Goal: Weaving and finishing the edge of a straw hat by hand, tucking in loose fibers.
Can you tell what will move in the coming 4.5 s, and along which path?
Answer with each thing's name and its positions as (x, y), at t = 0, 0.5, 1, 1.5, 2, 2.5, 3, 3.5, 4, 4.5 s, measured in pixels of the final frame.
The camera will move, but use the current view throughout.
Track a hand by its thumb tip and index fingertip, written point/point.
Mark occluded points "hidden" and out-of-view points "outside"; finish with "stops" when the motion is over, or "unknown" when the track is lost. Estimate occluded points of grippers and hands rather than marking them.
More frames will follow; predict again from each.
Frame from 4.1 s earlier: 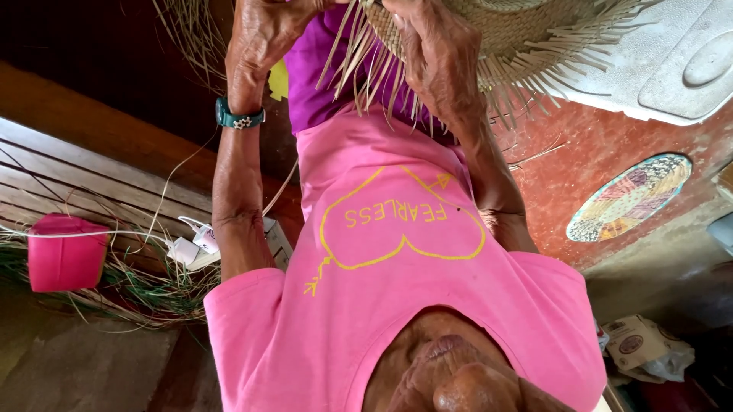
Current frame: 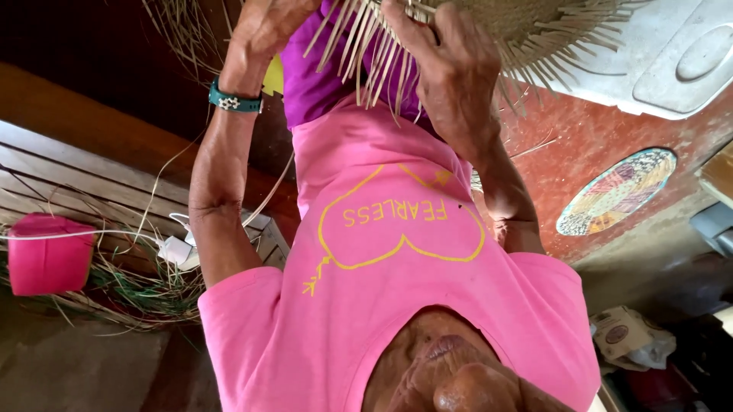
woven straw hat: (510, 25) (513, 34) (519, 44) (532, 44) (519, 44) (520, 42) stops
right hand: (427, 26)/(387, 5) (429, 29)/outside (439, 32)/outside (433, 29)/(413, 12) (424, 30)/(407, 12) (437, 21)/(403, 9) (437, 21)/(402, 5) (443, 21)/(397, 6) (434, 38)/(405, 12) (433, 34)/(406, 22)

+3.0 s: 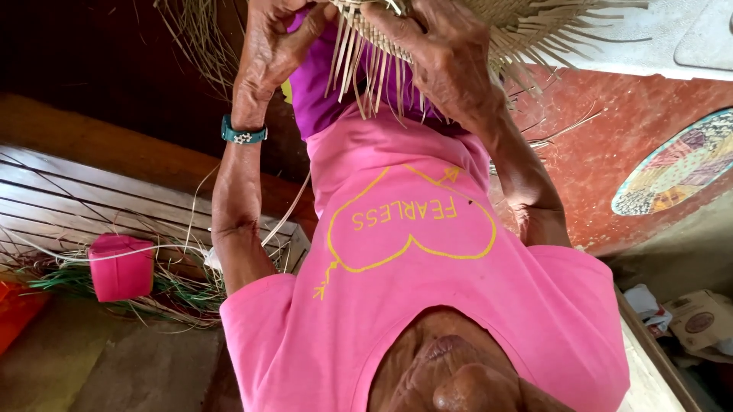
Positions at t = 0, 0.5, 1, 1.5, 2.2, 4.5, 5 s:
woven straw hat: (504, 21) (499, 17) (503, 17) (503, 17) (490, 22) (472, 26) (479, 19)
left hand: (337, 7)/outside outside/(332, 14) (329, 22)/(338, 26) (340, 20)/(344, 36) (339, 26)/(327, 11) unknown
right hand: (407, 13)/(366, 4) (414, 12)/(360, 5) (408, 30)/(370, 10) (406, 26)/(375, 20) (386, 22)/(369, 17) (385, 30)/(347, 6) (417, 30)/(377, 20)

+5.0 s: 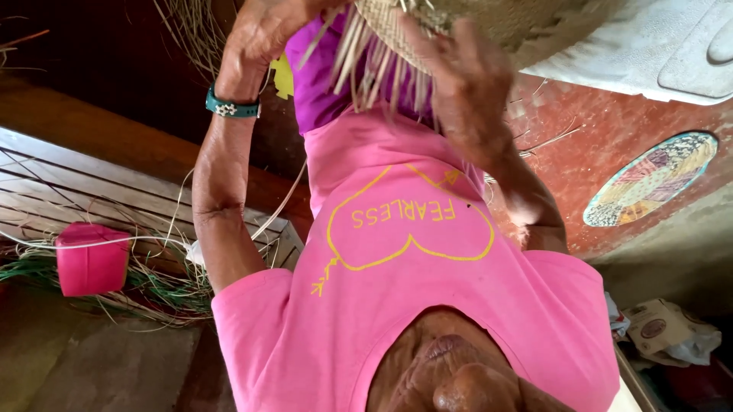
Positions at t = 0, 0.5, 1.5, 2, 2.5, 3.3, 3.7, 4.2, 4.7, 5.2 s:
woven straw hat: (504, 23) (488, 19) (508, 23) (511, 24) (516, 25) (512, 18) (519, 11) outside outside outside
right hand: (439, 30)/(404, 16) (469, 37)/(443, 24) (434, 21)/outside (439, 27)/outside (414, 14)/(389, 7) (425, 19)/(396, 10) (422, 15)/(396, 14) (411, 11)/outside (414, 28)/(396, 24) (424, 29)/(402, 24)

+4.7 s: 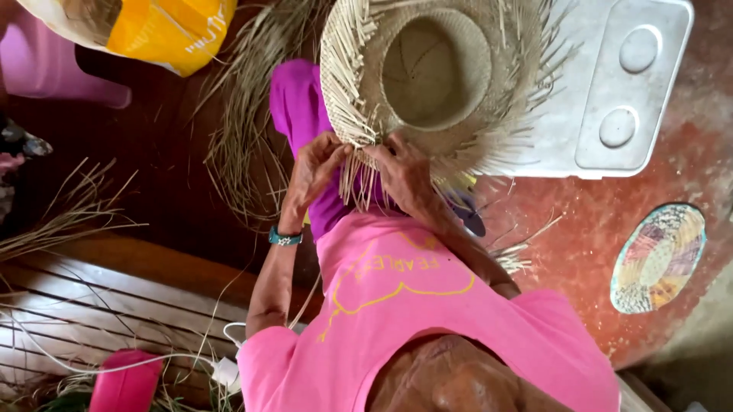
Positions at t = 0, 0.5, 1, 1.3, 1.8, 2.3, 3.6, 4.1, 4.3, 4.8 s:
left hand: (346, 151)/(344, 156) (349, 154)/(354, 149) (339, 165)/(339, 164) (342, 154)/(347, 148) (344, 147)/(342, 142) (345, 151)/(331, 129) (348, 155)/(347, 152) (353, 147)/(349, 150) (360, 145)/(353, 155) (352, 147)/(347, 163)
right hand: (378, 154)/(367, 153) (383, 154)/(369, 152) (382, 156)/(372, 155) (381, 154)/(368, 155) (380, 152)/(369, 151) (374, 156)/(369, 152) (399, 168)/(375, 157) (426, 167)/(397, 154) (425, 167)/(401, 157) (388, 161)/(361, 154)

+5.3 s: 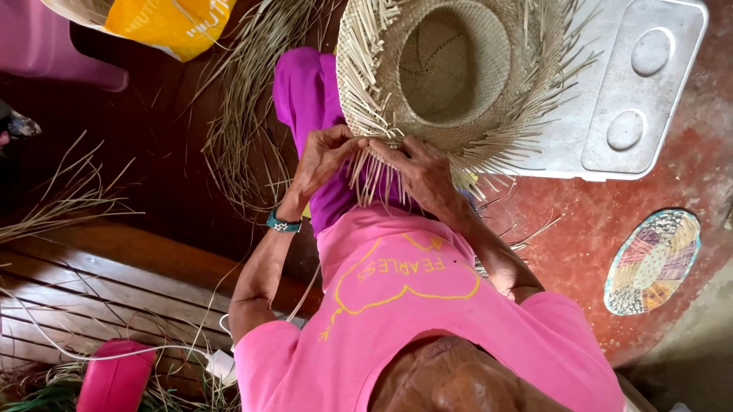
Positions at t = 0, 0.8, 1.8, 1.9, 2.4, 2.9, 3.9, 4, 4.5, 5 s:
left hand: (369, 142)/(362, 148) (367, 141)/(359, 147) (363, 142)/(356, 150) (363, 141)/(356, 149) (362, 141)/(355, 148) (360, 141)/(358, 149) (361, 140)/(353, 146) (363, 142)/(355, 148) (360, 146)/(364, 153) (355, 147)/(358, 150)

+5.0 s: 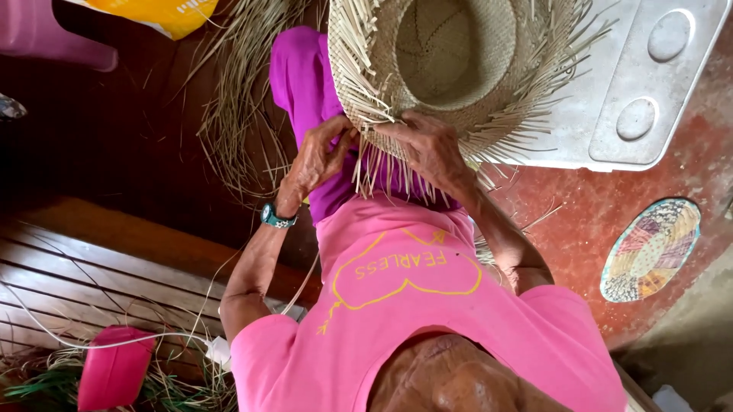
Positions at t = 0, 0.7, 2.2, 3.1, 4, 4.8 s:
left hand: (355, 135)/(359, 138) (358, 138)/(362, 148) (353, 132)/(354, 129) (351, 131)/(352, 127) (351, 131)/(342, 109) (358, 133)/(353, 135)
right hand: (400, 130)/(378, 130) (392, 136)/(387, 134) (384, 136)/(376, 132) (384, 133)/(377, 130) (390, 134)/(374, 127) (389, 139)/(372, 131)

